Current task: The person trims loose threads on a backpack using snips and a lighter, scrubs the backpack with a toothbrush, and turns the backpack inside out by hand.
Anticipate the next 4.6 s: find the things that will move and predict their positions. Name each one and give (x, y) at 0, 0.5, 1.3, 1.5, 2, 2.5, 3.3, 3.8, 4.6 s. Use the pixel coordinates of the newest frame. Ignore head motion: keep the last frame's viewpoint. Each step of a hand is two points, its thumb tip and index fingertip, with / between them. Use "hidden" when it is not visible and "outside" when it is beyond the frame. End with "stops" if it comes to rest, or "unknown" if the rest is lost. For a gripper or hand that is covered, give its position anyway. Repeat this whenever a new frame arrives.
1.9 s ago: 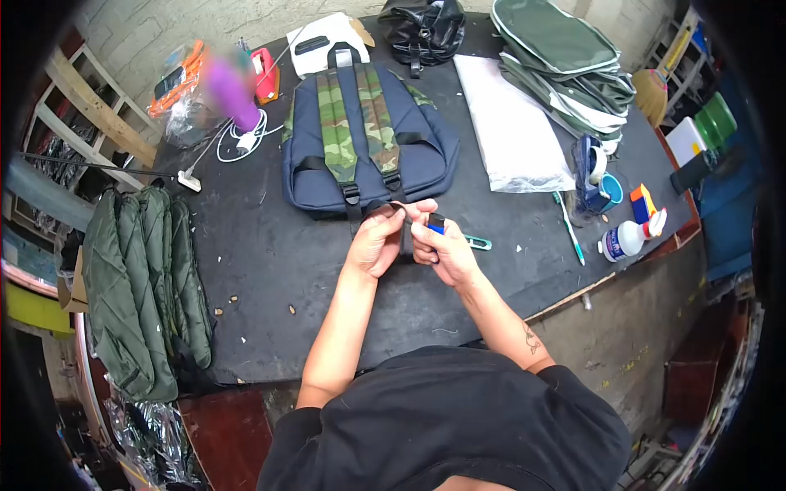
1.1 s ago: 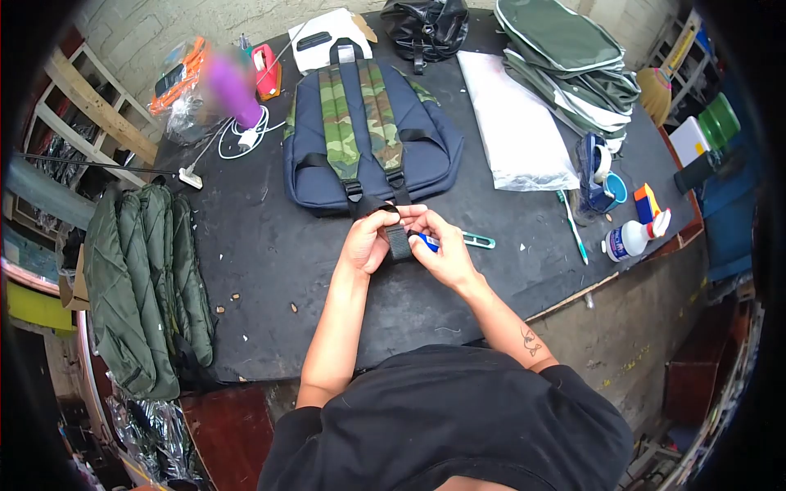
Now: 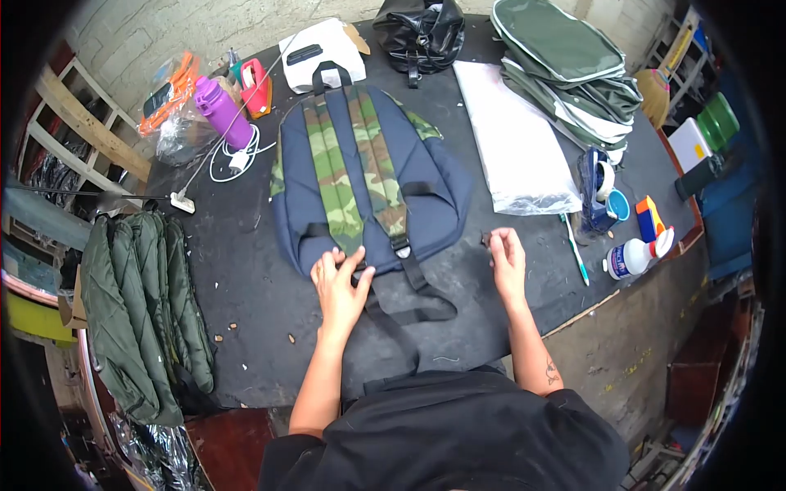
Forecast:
navy backpack with camouflage straps: (366, 178) (372, 196) (370, 196) (370, 197) (372, 197) (370, 197) (371, 202) (373, 204) (376, 212)
green-handled thread snips: (488, 242) (465, 259) (418, 228) (444, 225) (429, 236) (421, 231) (391, 248) (392, 263) (407, 253)
left hand: (368, 272)/(358, 254) (406, 219)/(412, 206) (399, 215)/(401, 210) (405, 213)/(410, 206) (402, 213)/(402, 213) (404, 210)/(403, 211) (346, 230)/(346, 229) (366, 233)/(366, 227) (333, 244)/(336, 244)
right hand: (485, 242)/(487, 239) (463, 222)/(452, 224) (425, 230)/(432, 218) (442, 221)/(450, 212) (430, 231)/(438, 223) (427, 226)/(434, 221) (377, 253)/(378, 232) (380, 254)/(380, 238) (396, 241)/(405, 227)

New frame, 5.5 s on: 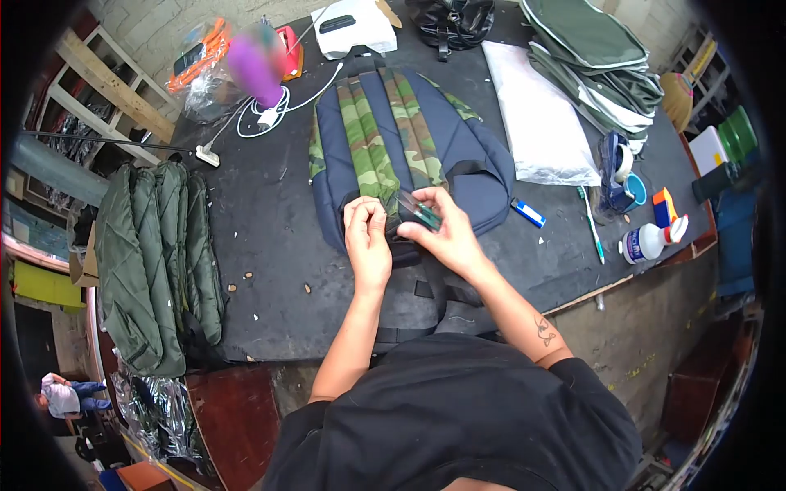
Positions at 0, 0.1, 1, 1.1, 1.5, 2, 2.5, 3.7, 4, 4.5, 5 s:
green-handled thread snips: (420, 211) (424, 211) (427, 204) (428, 204) (411, 200) (405, 213) (432, 197) (430, 185) (410, 204) (409, 185) (442, 166)
left hand: (379, 211)/(381, 211) (380, 209)/(381, 211) (362, 195)/(364, 191) (365, 192)/(369, 192) (379, 197)/(382, 204) (382, 194)/(386, 199) (389, 198)/(388, 198) (382, 192)/(386, 197) (380, 193)/(383, 197) (371, 188)/(376, 192) (395, 218)/(392, 220)
right hand: (408, 224)/(414, 209) (417, 222)/(422, 206) (403, 215)/(412, 189) (405, 212)/(414, 185) (414, 202)/(423, 190) (417, 215)/(423, 206) (415, 207)/(418, 192) (425, 200)/(433, 189) (421, 211)/(427, 200) (393, 195)/(414, 171) (430, 170)/(433, 159)

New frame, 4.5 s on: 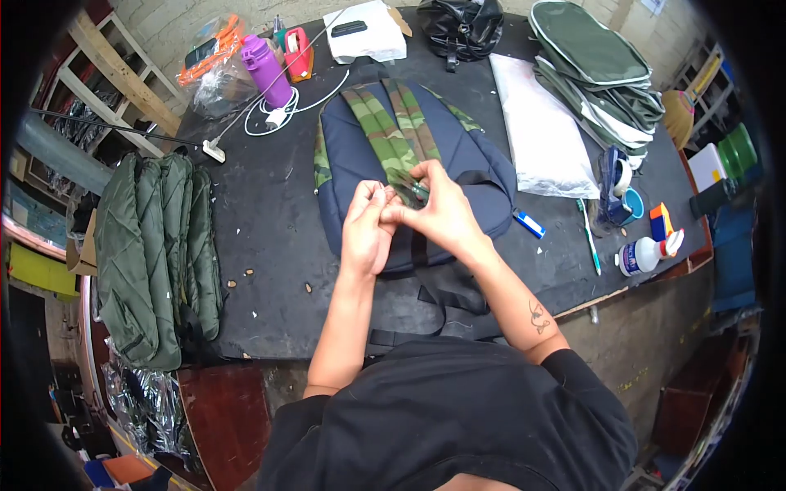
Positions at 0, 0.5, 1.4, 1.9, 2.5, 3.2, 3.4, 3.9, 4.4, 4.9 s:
green-handled thread snips: (416, 189) (448, 173) (452, 189) (443, 204) (460, 192) (459, 198) (462, 201) (447, 207) (445, 208) (512, 188)
left hand: (380, 190)/(384, 194) (400, 221)/(397, 223) (415, 187)/(422, 193) (424, 187)/(424, 191) (396, 185)/(402, 186) (413, 194)/(418, 191) (416, 195)/(421, 195) (420, 193)/(424, 194) (421, 194)/(425, 194) (400, 215)/(400, 218)
right hand: (401, 198)/(422, 176) (436, 176)/(439, 166) (439, 185)/(443, 175) (449, 210)/(459, 204) (444, 208)/(454, 189) (439, 207)/(448, 196) (441, 203)/(451, 190) (452, 215)/(461, 207) (451, 217)/(458, 205) (497, 180)/(503, 169)

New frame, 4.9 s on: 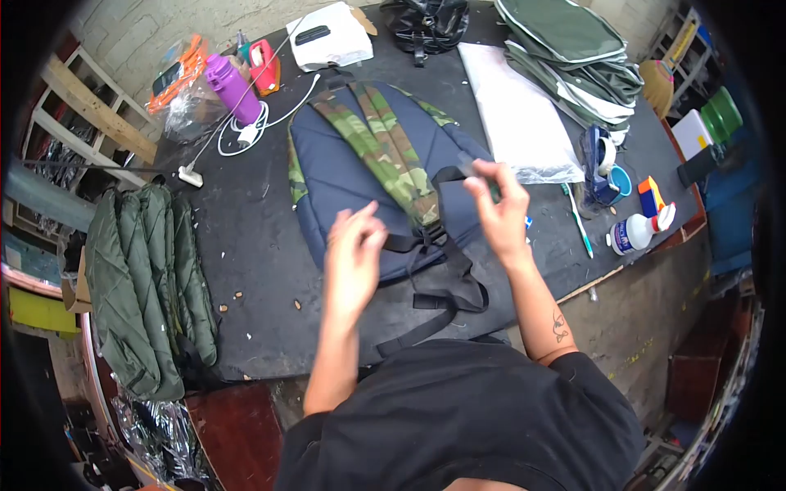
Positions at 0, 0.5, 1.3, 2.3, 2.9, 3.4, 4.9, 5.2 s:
navy backpack with camouflage straps: (389, 179) (395, 180) (393, 178) (391, 186) (385, 196) stops
green-handled thread snips: (489, 184) (435, 215) (511, 112) (484, 161) (440, 190) (456, 191) (463, 211) (467, 211)
left hand: (375, 226)/(376, 228) (311, 275)/(293, 256) (225, 168)/(199, 154) (421, 134)/(397, 100) (391, 184)/(373, 153) (410, 194)/(414, 179) (443, 209)/(445, 204) (441, 212)/(441, 206)
right hand: (472, 178)/(478, 166) (429, 228)/(441, 203) (503, 114)/(498, 126) (447, 156)/(447, 147) (410, 204)/(411, 194) (427, 202)/(426, 195) (441, 225)/(444, 217) (441, 224)/(441, 215)

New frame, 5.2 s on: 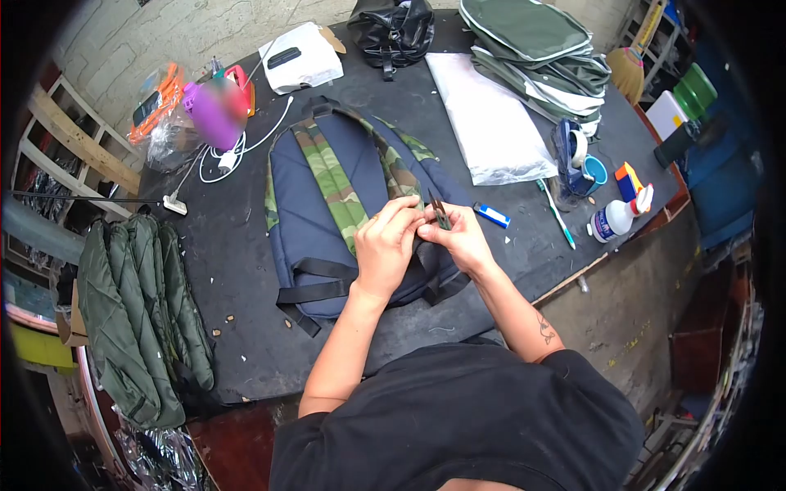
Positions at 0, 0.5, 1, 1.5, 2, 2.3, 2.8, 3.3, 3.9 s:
green-handled thread snips: (441, 216) (419, 209) (465, 215) (487, 218) (482, 222) (463, 223) (458, 223) (488, 216) (460, 219)
left hand: (416, 220)/(415, 214) (381, 200)/(395, 202) (417, 210)/(417, 208) (453, 224)/(454, 217) (430, 234)/(432, 231) (427, 235)/(430, 230) (425, 234)/(428, 231) (409, 221)/(414, 225) (399, 240)/(385, 202)
right hand: (417, 231)/(417, 223) (403, 220)/(402, 218) (444, 223)/(455, 210) (454, 234)/(463, 222) (459, 243)/(469, 239) (447, 245)/(459, 245) (447, 245)/(459, 245) (463, 225)/(469, 226) (436, 233)/(439, 221)

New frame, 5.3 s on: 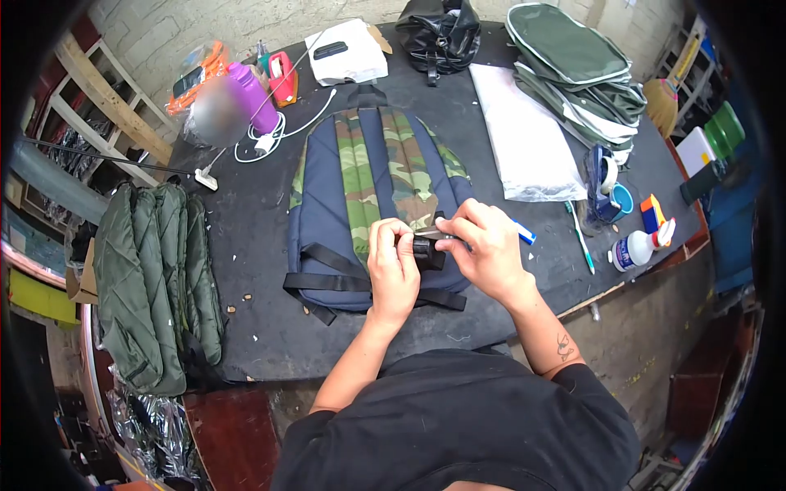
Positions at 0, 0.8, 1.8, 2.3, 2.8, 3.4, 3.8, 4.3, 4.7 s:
green-handled thread snips: (437, 234) (490, 232) (540, 240) stops
white and teal toothbrush: (581, 237) (581, 237) (578, 227) (577, 218) (431, 168) (388, 209) (385, 198) (416, 253) (426, 268)
left hand: (405, 232)/(403, 233) (228, 331)/(210, 332) (260, 351)/(374, 275) (262, 400)/(390, 397) (390, 241)/(354, 207) (389, 252)/(358, 217) (382, 244)/(360, 216) (378, 244)/(362, 217) unknown
right hand: (445, 242)/(450, 229) (479, 239)/(494, 223) (579, 243)/(584, 238) (588, 233)/(591, 230) (462, 215)/(460, 192) (393, 231)/(395, 224) (392, 230)/(393, 219) (434, 278)/(433, 266) (450, 284)/(442, 276)

